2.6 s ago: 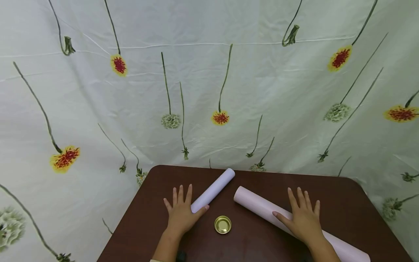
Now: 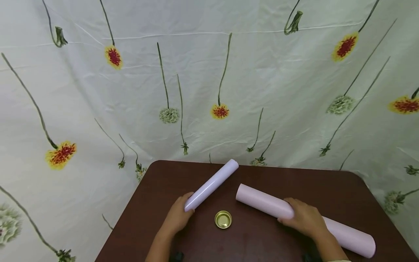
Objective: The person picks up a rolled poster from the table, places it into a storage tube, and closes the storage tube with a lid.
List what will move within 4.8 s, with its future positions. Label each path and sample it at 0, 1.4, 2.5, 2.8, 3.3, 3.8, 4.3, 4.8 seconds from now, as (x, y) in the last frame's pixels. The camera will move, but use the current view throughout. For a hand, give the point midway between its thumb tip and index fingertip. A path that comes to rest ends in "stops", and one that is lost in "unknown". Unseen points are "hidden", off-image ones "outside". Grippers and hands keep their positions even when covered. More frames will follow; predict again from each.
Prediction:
pink storage tube: (302, 219) (310, 202) (313, 200) (311, 201) (311, 203) (311, 203) (310, 205) (307, 208)
left hand: (186, 201) (186, 198) (186, 200) (185, 199) (182, 198) (179, 193) (171, 185) (166, 182)
right hand: (271, 209) (287, 195) (289, 194) (287, 196) (286, 198) (286, 198) (284, 201) (281, 203)

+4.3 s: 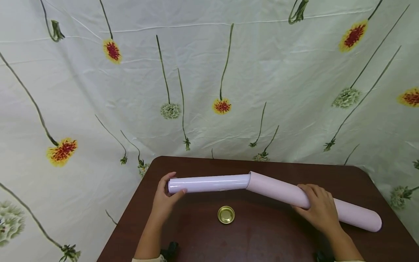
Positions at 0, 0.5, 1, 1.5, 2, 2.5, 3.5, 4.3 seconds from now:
pink storage tube: (314, 201) (311, 204) (309, 205) (309, 205) (307, 205) (306, 205) stops
right hand: (288, 197) (284, 199) (283, 201) (282, 201) (281, 201) stops

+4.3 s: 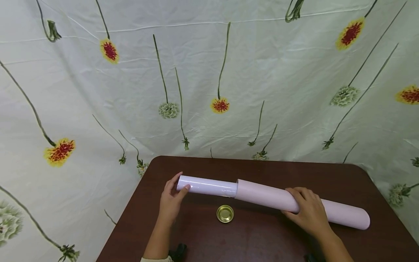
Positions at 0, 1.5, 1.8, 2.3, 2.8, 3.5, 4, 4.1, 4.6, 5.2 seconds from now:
rolled lavender-white poster: (212, 186) (214, 188) (214, 189) (215, 190) (216, 189) (216, 191) (217, 191) (217, 192) (218, 193) (220, 194)
pink storage tube: (302, 204) (299, 204) (299, 204) (297, 204) (296, 204) (295, 205) (294, 205) stops
left hand: (178, 179) (185, 181) (185, 181) (191, 184) (193, 184) (196, 185) (198, 186) (198, 186) (201, 188) (205, 190)
right hand: (276, 200) (274, 201) (274, 201) (271, 201) (270, 201) (269, 202) (268, 202) (268, 203) stops

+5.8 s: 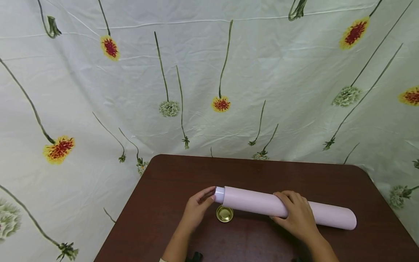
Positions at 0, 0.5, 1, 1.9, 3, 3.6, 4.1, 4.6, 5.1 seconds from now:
round gold lid: (225, 214) (225, 214) (225, 214) (225, 214) (225, 213) (226, 214) (225, 211) (220, 202) (222, 196)
left hand: (208, 192) (210, 193) (212, 196) (212, 195) (217, 212) (220, 214) (221, 212) (214, 199) (213, 193)

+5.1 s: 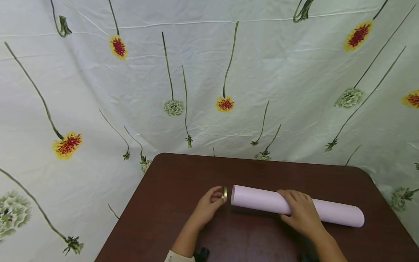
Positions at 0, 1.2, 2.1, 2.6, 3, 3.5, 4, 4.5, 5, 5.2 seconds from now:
pink storage tube: (297, 206) (295, 207) (294, 209) (292, 208) (291, 209) (286, 209) (283, 208) stops
round gold lid: (225, 194) (230, 194) (228, 196) (226, 196) (225, 198) (221, 199) (219, 199) (218, 199) stops
left hand: (216, 192) (221, 192) (220, 196) (219, 196) (218, 196) (225, 193) (225, 198) (223, 199) (221, 197) (219, 194)
right hand: (270, 202) (269, 203) (267, 205) (265, 205) (264, 206) (261, 206) (258, 207) (257, 207) stops

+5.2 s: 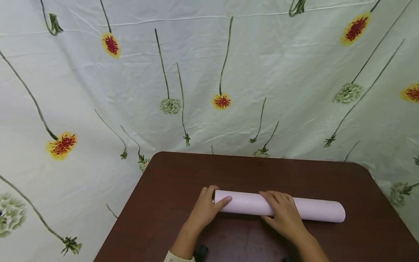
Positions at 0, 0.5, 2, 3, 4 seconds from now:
pink storage tube: (279, 206) (273, 203) (258, 197) (251, 193) (251, 193)
left hand: (217, 192) (210, 186) (195, 186) (189, 186) (185, 186)
right hand: (252, 204) (253, 202) (306, 200) (296, 195) (299, 194)

